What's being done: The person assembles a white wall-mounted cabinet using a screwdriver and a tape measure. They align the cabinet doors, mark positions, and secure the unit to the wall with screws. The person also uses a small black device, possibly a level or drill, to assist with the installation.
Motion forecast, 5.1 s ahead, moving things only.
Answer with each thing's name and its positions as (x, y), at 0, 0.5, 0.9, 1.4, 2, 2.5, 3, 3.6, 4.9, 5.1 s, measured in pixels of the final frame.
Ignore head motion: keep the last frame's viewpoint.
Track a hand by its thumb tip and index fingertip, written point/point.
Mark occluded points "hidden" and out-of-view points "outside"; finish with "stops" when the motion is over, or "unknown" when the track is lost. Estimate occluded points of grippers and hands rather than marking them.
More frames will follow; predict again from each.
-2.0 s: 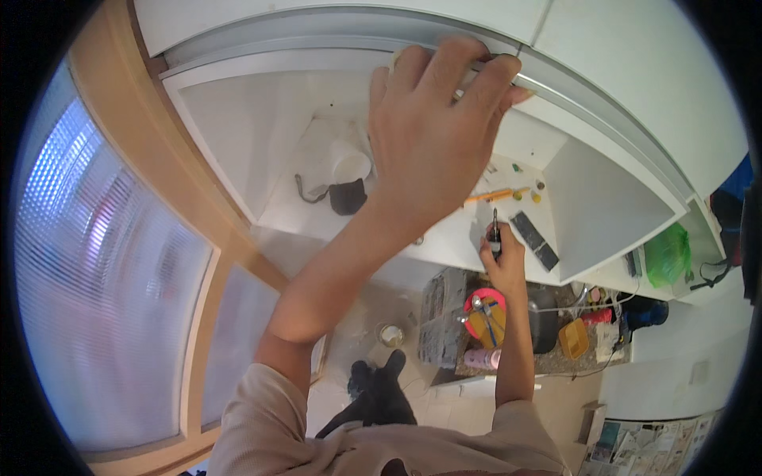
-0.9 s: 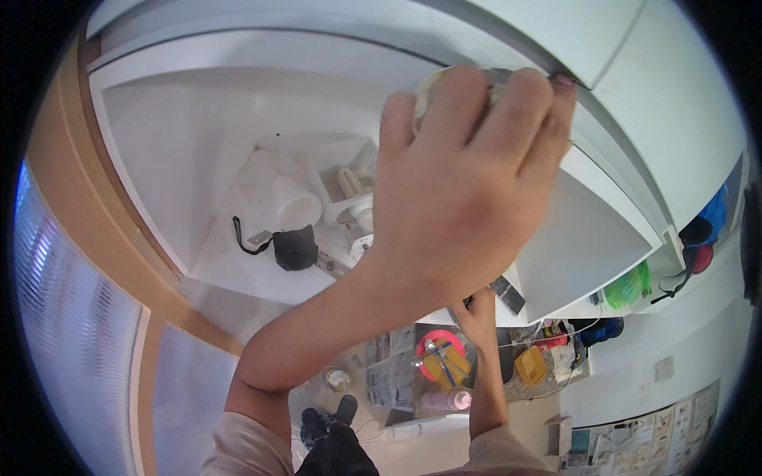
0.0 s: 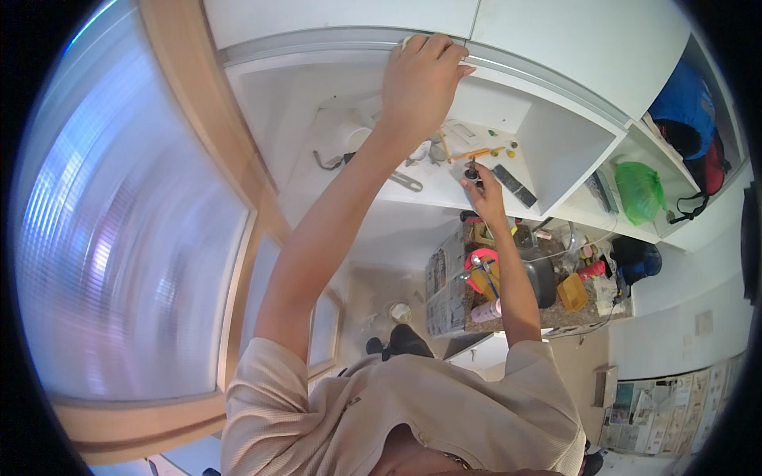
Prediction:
stubby black and grey screwdriver: (473, 174) (476, 172) (495, 145) (513, 75) (529, 83) (532, 143) (518, 138) (492, 146) (459, 168) (459, 167)
white cabinet door with aluminium handle: (339, 17) (339, 13) (343, 19) (355, 17) (357, 20) (362, 37) (429, 25) (444, 11) (346, 16) (326, 9)
left hand: (469, 68)/(464, 57) (468, 70)/(464, 61) (441, 77)/(451, 55) (437, 75)/(454, 37) (439, 73)/(458, 36) (453, 63)/(456, 52) (455, 63)/(453, 51) (463, 63)/(460, 50) (466, 63)/(462, 54) (458, 39)/(458, 13)
right hand: (464, 180)/(471, 165) (465, 176)/(474, 163) (484, 153)/(506, 139) (497, 78)/(530, 74) (517, 86)/(546, 85) (527, 142)/(541, 137) (511, 139)/(525, 131) (487, 145)/(499, 139) (447, 171)/(459, 163) (444, 171)/(456, 162)

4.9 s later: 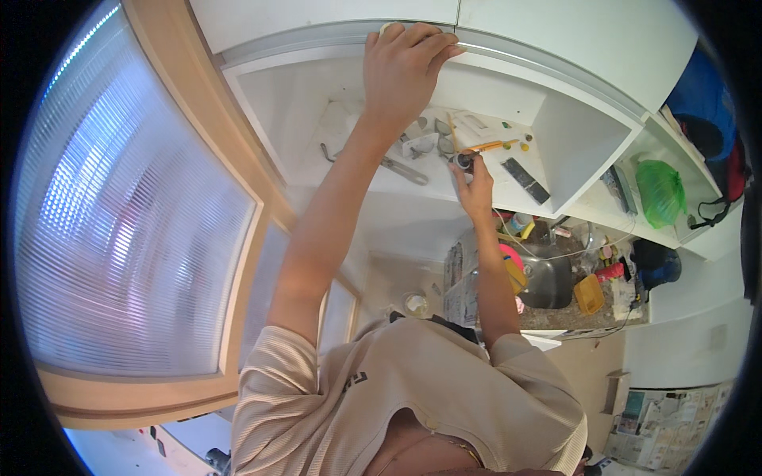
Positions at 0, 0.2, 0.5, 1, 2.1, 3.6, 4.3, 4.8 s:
white cabinet door with aluminium handle: (327, 14) (300, 11) (271, 12) (268, 7) outside (412, 6) (321, 12) (308, 1)
small crumpled cream cloth: (387, 27) hidden hidden hidden outside (395, 20) (383, 23) (386, 25)
left hand: (456, 52)/(452, 43) (441, 27)/outside (456, 28)/outside (455, 27)/outside (441, 27)/outside (465, 50)/(457, 48) (461, 59)/(454, 42) (457, 54)/(453, 47)

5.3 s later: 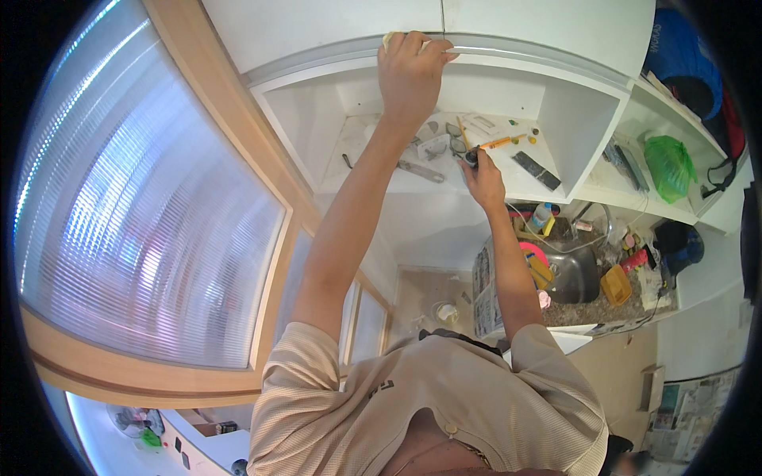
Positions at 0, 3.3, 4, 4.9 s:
stubby black and grey screwdriver: (472, 158) (632, 203) (652, 255) (664, 266)
white cabinet door with aluminium handle: (321, 24) hidden hidden outside
white cabinet door with aluminium handle: (554, 26) (677, 99) (696, 179) (674, 173)
right hand: (462, 162)/(476, 152) (601, 158)/(621, 162) (629, 201)/(681, 215) (655, 222)/(699, 217)

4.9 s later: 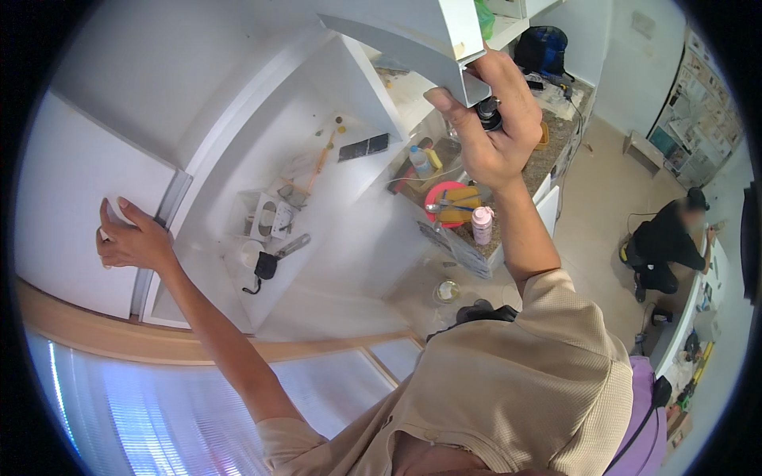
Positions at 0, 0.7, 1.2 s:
stubby black and grey screwdriver: (487, 114) (507, 100) (516, 94)
white cabinet door with aluminium handle: (89, 208) (64, 210) (64, 207)
white cabinet door with aluminium handle: (411, 30) (440, 17) (448, 16)
left hand: (123, 196)/(104, 200) (131, 136)/(96, 136) (131, 142)/(97, 137)
right hand: (436, 93)/(456, 31) (451, 82)/(489, 24) (446, 90)/(489, 20)

